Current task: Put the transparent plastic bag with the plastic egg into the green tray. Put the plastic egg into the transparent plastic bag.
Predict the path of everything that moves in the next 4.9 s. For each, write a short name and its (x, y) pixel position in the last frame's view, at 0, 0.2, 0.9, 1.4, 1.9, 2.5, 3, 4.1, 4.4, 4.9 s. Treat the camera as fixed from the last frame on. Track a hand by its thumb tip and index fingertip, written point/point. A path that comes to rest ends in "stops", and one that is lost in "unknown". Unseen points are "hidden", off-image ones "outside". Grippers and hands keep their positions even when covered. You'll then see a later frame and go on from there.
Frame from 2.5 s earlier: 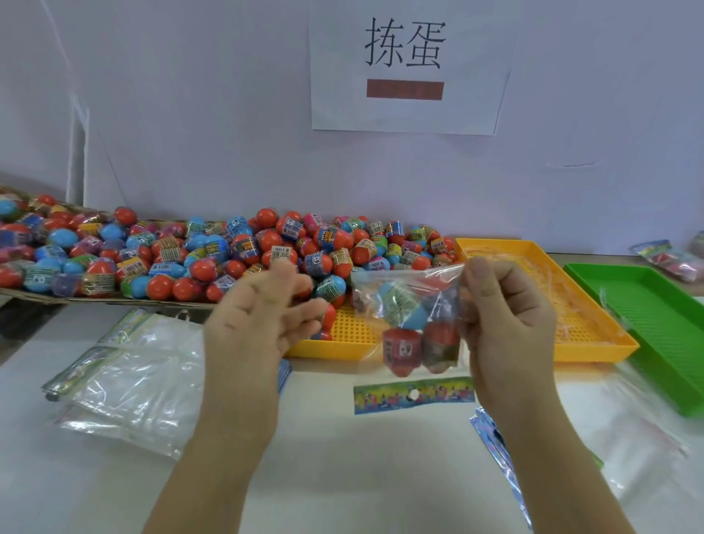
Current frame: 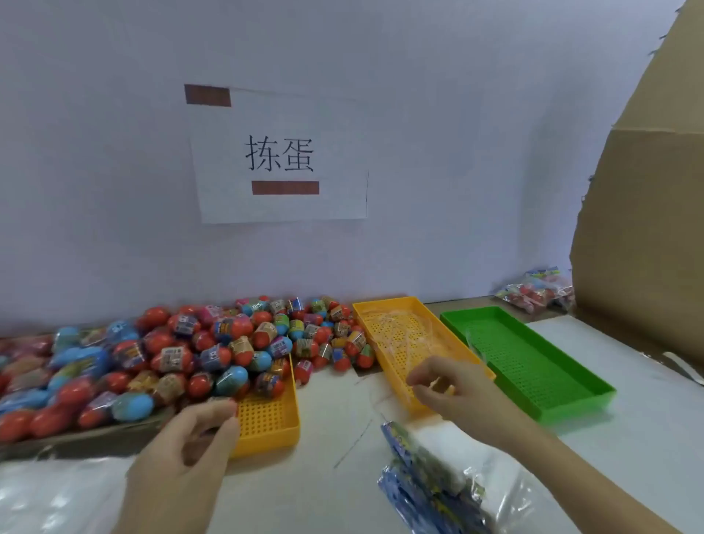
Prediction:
clear plastic bag with colorful header: hidden hidden (418, 369) (275, 358) (251, 378) (253, 482) (204, 448) (235, 436) (236, 439) (240, 442)
red egg with dark blue label: hidden hidden hidden hidden hidden hidden hidden (265, 389) (251, 402) (248, 409)

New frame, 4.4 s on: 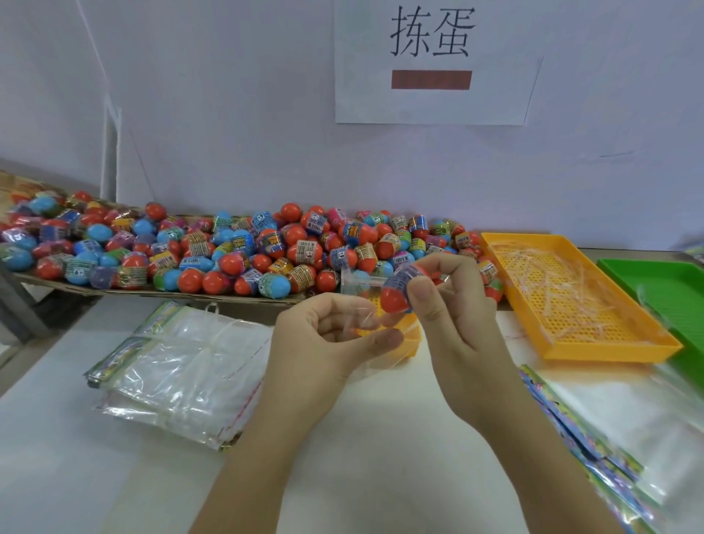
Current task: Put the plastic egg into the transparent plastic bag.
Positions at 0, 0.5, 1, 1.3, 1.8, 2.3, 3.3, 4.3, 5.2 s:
clear plastic bag with colorful header: (372, 327) (376, 331) (383, 338) (390, 339) (398, 362) (393, 329) (384, 308) (328, 289) (380, 300)
red egg with dark blue label: (401, 290) (392, 299) (387, 302) (373, 317) (368, 347) (370, 327) (367, 342) (315, 322) (351, 328)
left hand: (408, 342)/(380, 306) (416, 340)/(393, 301) (404, 326)/(386, 280) (416, 324)/(391, 281) (379, 303)/(379, 283) (372, 300)/(389, 292) (366, 309)/(372, 303) (312, 271)/(325, 280) (396, 343)/(368, 273)
right hand: (417, 276)/(406, 270) (388, 291)/(396, 276) (382, 304)/(391, 278) (408, 283)/(378, 305) (410, 294)/(442, 225) (391, 314)/(382, 308) (378, 335)/(372, 317) (355, 334)/(366, 308) (503, 226)/(515, 193)

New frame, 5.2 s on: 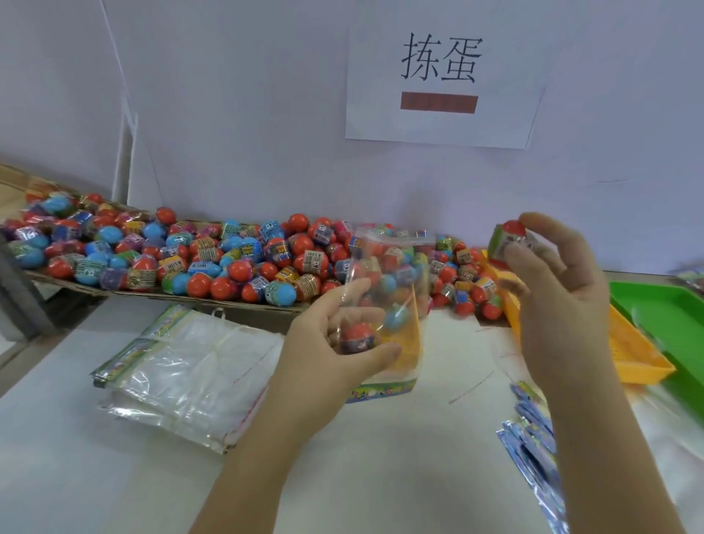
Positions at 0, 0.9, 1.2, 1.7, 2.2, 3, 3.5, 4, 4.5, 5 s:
clear plastic bag with colorful header: (385, 312) (407, 321) (406, 319) (408, 327) (380, 310) (332, 279) (318, 286) (386, 297) (402, 316) (393, 319)
red egg with dark blue label: (356, 338) (378, 350) (373, 344) (375, 344) (365, 351) (315, 307) (296, 308) (352, 340) (364, 353) (362, 352)
red egg with green label: (509, 244) (411, 322) (407, 313) (419, 330) (400, 328) (355, 294) (337, 303) (383, 338) (389, 340) (397, 343)
red egg with yellow label: hidden hidden hidden hidden hidden hidden hidden (447, 254) (426, 299) (396, 333)
left hand: (399, 354)/(374, 285) (411, 371)/(403, 300) (419, 365)/(399, 289) (424, 354)/(401, 301) (390, 322)/(390, 315) (361, 314)/(351, 284) (357, 308)/(333, 279) (399, 358)/(387, 306) (400, 347)/(399, 304) (409, 353)/(405, 322)
right hand: (506, 246)/(518, 216) (448, 276)/(428, 294) (443, 288)/(446, 234) (398, 306)/(399, 290) (406, 306)/(390, 300) (400, 275)/(407, 257) (360, 278)/(364, 250) (433, 268)/(450, 238) (416, 310)/(416, 284) (399, 301)/(391, 313)

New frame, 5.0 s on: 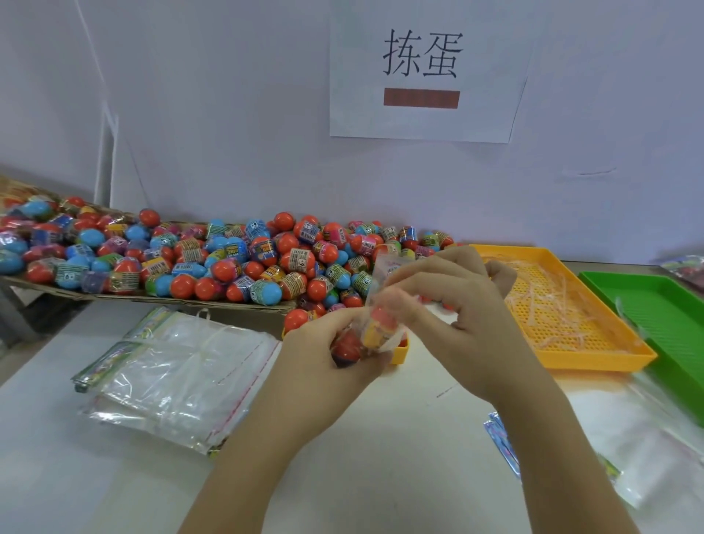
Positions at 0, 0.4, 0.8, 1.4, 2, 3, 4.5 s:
clear plastic bag with colorful header: (376, 314) (367, 312) (363, 303) (331, 300) (311, 304) (371, 325) (371, 334)
red egg with dark blue label: (347, 348) (341, 340) (347, 348) (312, 332) (298, 340) (345, 368) hidden
red egg with green label: (381, 337) (388, 340) (379, 335) (348, 329) (332, 333) (365, 361) (370, 369)
red egg with yellow label: (380, 327) (359, 301) (346, 296) (312, 291) (295, 295) (353, 317) (348, 333)
red egg with blue label: hidden hidden hidden hidden (382, 322) (389, 275) (391, 300)
left hand: (393, 347)/(389, 316) (390, 350)/(395, 307) (374, 306)/(366, 292) (310, 281)/(319, 266) (297, 284)/(311, 279) (366, 314)/(356, 275) (395, 329)/(379, 284)
right hand: (380, 295)/(373, 307) (378, 313)/(360, 283) (372, 307)/(364, 293) (402, 264)/(395, 261) (359, 321)/(366, 306) (374, 282)/(384, 258) (391, 286)/(384, 270)

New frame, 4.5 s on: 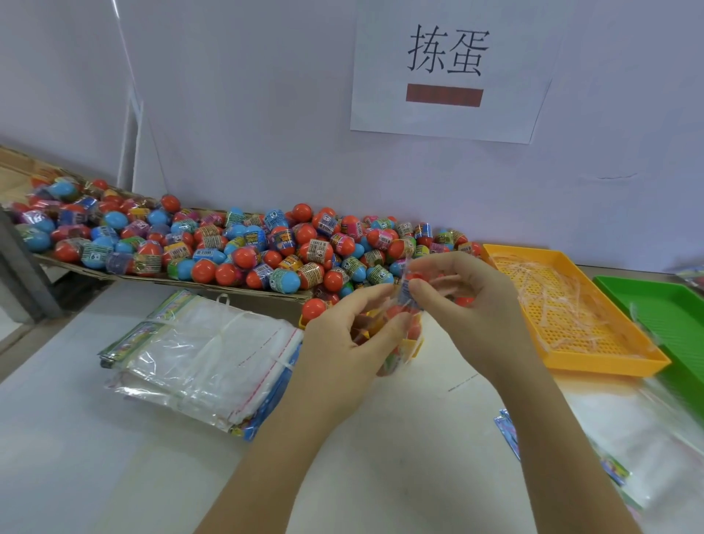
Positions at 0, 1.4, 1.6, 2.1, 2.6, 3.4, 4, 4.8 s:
clear plastic bag with colorful header: (391, 325) (403, 346) (403, 339) (386, 317) (367, 312) (385, 321) (377, 349) (371, 365)
red egg with dark blue label: hidden (371, 385) (371, 381) (363, 362) (353, 359) (363, 363) hidden hidden
red egg with green label: (388, 358) (404, 383) (403, 378) (396, 354) (383, 344) (398, 358) (363, 388) (354, 402)
red egg with yellow label: (368, 323) (389, 329) (387, 324) (365, 313) (345, 315) (359, 316) (370, 342) (366, 354)
red egg with blue label: (411, 293) (423, 329) (421, 320) (396, 318) (380, 315) (394, 319) (386, 361) (382, 379)
left hand: (416, 320)/(399, 276) (418, 338)/(410, 304) (417, 334)/(408, 296) (403, 320)/(389, 279) (374, 297)/(376, 281) (340, 271)/(356, 271) (377, 282)/(386, 274) (376, 290)/(389, 292)
right hand: (411, 278)/(406, 263) (439, 279)/(418, 278) (449, 262)/(448, 219) (395, 290)/(395, 288) (379, 300)/(371, 289) (388, 279)/(385, 286) (383, 271)/(374, 265) (393, 267)/(388, 277)

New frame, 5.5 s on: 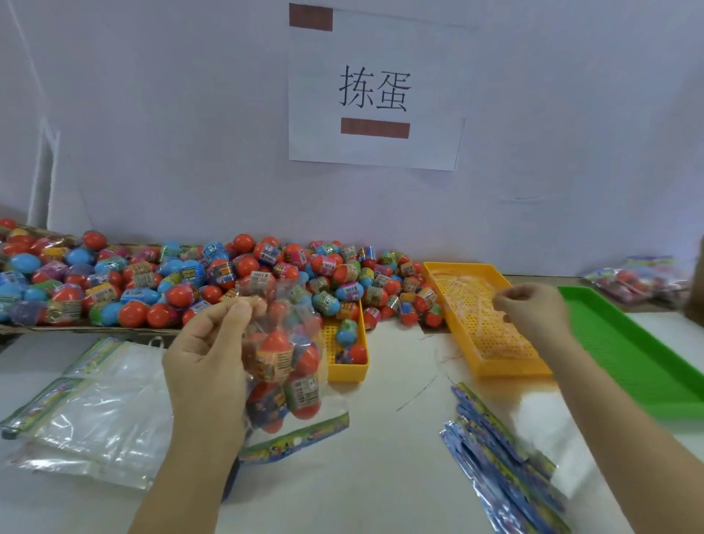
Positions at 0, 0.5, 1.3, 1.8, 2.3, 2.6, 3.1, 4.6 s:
clear plastic bag with colorful header: (286, 369) (289, 380) (290, 382) (293, 387) (303, 384) (305, 363) (323, 355) (351, 376)
red egg with dark blue label: (266, 406) (268, 410) (269, 412) (274, 419) (281, 412) (284, 402) (302, 386) (331, 404)
red egg with green label: (303, 394) (303, 401) (305, 405) (310, 411) (319, 405) (322, 392) (336, 380) (371, 395)
red egg with yellow label: (274, 355) (278, 358) (281, 362) (287, 368) (291, 361) (292, 351) (309, 338) (329, 345)
red egg with blue label: (304, 352) (304, 358) (309, 362) (314, 370) (320, 361) (321, 355) (340, 341) (371, 350)
left hand: (241, 303)/(258, 301) (248, 304)/(260, 303) (253, 306)/(265, 307) (261, 312)/(270, 309) (262, 306)/(273, 304) (254, 296)/(276, 297) (291, 323)/(298, 311) (292, 340)/(302, 324)
right hand: (495, 299)/(494, 300) (517, 327)/(506, 326) (603, 340)/(590, 335) (537, 236)/(525, 242) (344, 346)/(347, 302) (317, 327)/(305, 325) (346, 313)/(346, 304) (399, 322)/(393, 312)

